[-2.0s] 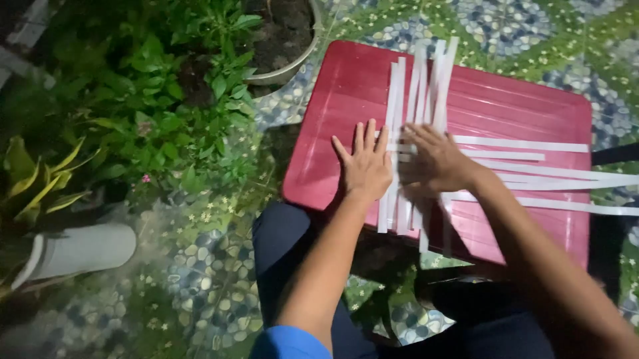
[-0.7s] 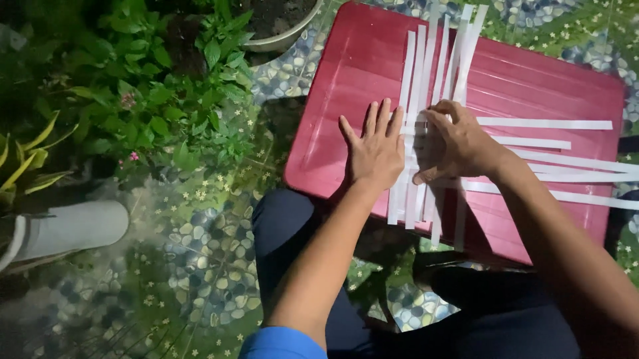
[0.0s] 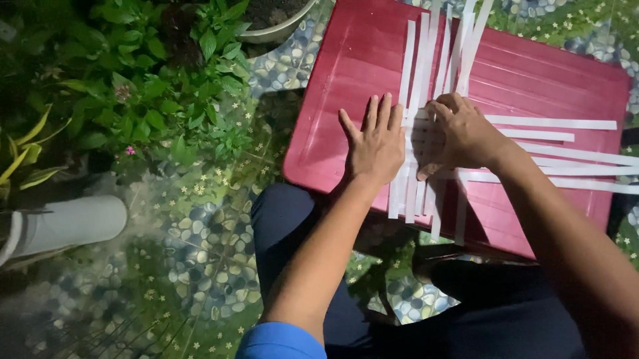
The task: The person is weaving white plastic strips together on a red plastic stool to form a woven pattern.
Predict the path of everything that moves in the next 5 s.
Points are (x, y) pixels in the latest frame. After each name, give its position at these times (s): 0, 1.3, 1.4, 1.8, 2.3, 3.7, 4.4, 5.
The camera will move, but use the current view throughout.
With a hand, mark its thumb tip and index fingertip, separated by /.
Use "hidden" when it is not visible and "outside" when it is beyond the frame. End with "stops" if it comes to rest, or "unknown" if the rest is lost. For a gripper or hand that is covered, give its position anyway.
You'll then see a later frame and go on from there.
left hand: (402, 130)/(400, 106) (400, 132)/(400, 119) (399, 132)/(400, 119) (399, 132)/(400, 122) (399, 132)/(399, 122) (397, 132)/(398, 119) (392, 132)/(397, 116) (396, 127)/(396, 111)
right hand: (427, 176)/(426, 109) (426, 175)/(428, 117) (425, 177)/(428, 115) (428, 173)/(427, 116) (428, 177)/(425, 113) (422, 184)/(422, 114) (421, 177)/(421, 119) (421, 171)/(419, 122)

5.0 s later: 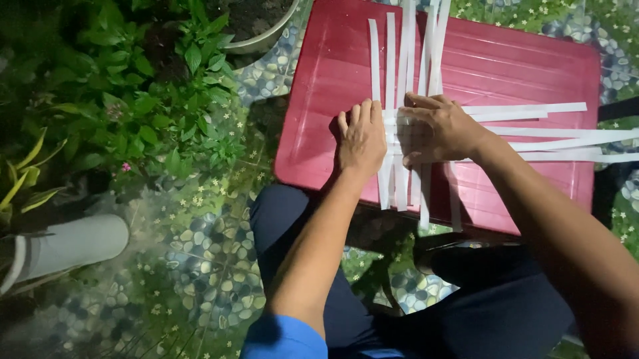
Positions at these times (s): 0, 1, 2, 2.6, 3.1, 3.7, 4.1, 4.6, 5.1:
left hand: (378, 121)/(377, 106) (376, 123)/(379, 115) (404, 109)/(400, 82) (405, 142)/(402, 113) (410, 141)/(415, 114) (407, 139)/(411, 117) (406, 141)/(416, 113) stops
right hand: (405, 160)/(399, 113) (408, 163)/(401, 119) (409, 164)/(400, 125) (410, 170)/(412, 97) (421, 168)/(416, 100) (415, 171)/(409, 105) (429, 178)/(429, 100) (422, 174)/(421, 108) (434, 181)/(422, 115)

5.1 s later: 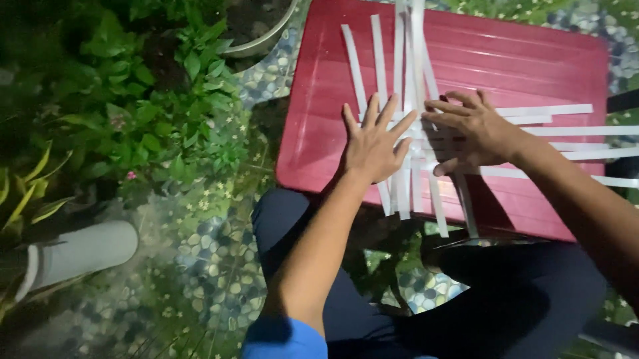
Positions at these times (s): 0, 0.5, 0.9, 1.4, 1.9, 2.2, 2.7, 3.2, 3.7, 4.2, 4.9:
woven white plastic strips: (417, 135) (420, 134) (422, 134) (421, 137) (422, 136) (434, 138) (425, 126) stops
left hand: (408, 141)/(417, 113) (408, 140)/(417, 111) (411, 139)/(417, 110) (410, 139)/(417, 109) (408, 138)/(416, 111) (414, 144)/(424, 115) (458, 129)/(460, 95) (444, 139)/(457, 94) (430, 130)/(435, 99) stops
right hand: (438, 182)/(424, 115) (427, 180)/(422, 115) (459, 175)/(435, 110) (455, 176)/(435, 111) (435, 183)/(446, 96) (445, 177)/(454, 100) (582, 147)/(636, 108) outside outside outside (560, 179)/(558, 167)

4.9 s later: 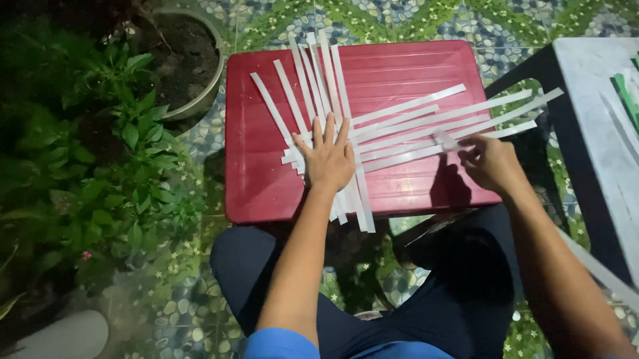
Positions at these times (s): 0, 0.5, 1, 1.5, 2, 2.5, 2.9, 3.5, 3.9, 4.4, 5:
single white plastic strip: (554, 231) (486, 167) (469, 169) (480, 239) (462, 247) (387, 175) (382, 174) (388, 176) (387, 177) (470, 242) (465, 166)
right hand: (464, 156)/(460, 147) (490, 175)/(490, 168) (473, 175)/(476, 170) (432, 184)/(431, 174) (406, 187)/(403, 172) (386, 176)/(385, 168) (383, 182)/(380, 170) (390, 185)/(388, 172) (390, 187)/(387, 175) (392, 168)/(393, 163) (465, 172)/(471, 168)

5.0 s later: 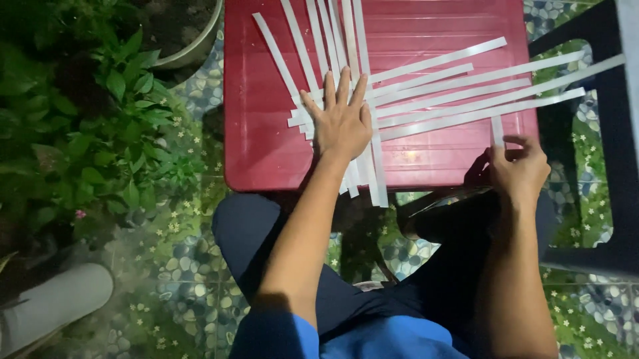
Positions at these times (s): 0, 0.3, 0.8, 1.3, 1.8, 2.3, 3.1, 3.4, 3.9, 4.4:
single white plastic strip: (498, 140) (492, 135) (408, 131) (412, 129) (435, 207) (424, 200) (438, 213) (434, 213) (431, 209) (443, 206)
left hand: (367, 106)/(364, 73) (365, 106)/(363, 73) (366, 106)/(363, 72) (366, 106)/(363, 73) (365, 106)/(362, 72) (366, 107)/(363, 73) (363, 117)/(382, 97) (362, 117)/(382, 98) (362, 116)/(379, 105) (356, 116)/(374, 91)
right hand: (497, 146)/(504, 141) (489, 140)/(495, 133) (405, 136)/(414, 136) (417, 133)/(426, 132) (411, 139)/(420, 134) (393, 134)/(389, 134) (399, 158)/(407, 150) (413, 120)/(416, 117) (384, 101)/(388, 91) (391, 99)/(395, 94)

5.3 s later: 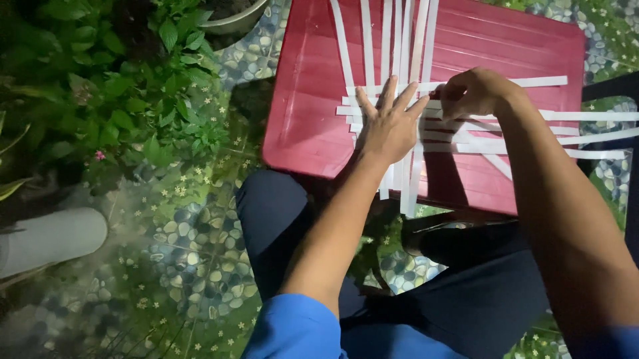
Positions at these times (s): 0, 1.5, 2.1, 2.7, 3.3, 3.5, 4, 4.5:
single white plastic strip: (504, 170) (508, 154) (513, 162) (440, 189) (440, 152) (436, 129) (434, 121) (434, 121)
left hand: (408, 118)/(428, 98) (408, 117)/(425, 99) (404, 119)/(426, 98) (403, 121)/(416, 122) (403, 119)/(414, 115) (402, 120)/(418, 106) (403, 121)/(421, 95) (399, 120)/(419, 97)
right hand: (448, 119)/(447, 111) (446, 114)/(444, 99) (439, 93)/(441, 97) (443, 63)/(443, 73) (444, 30)/(444, 33) (462, 10)/(467, 12) (444, 30)/(439, 31) (438, 103)/(432, 64)

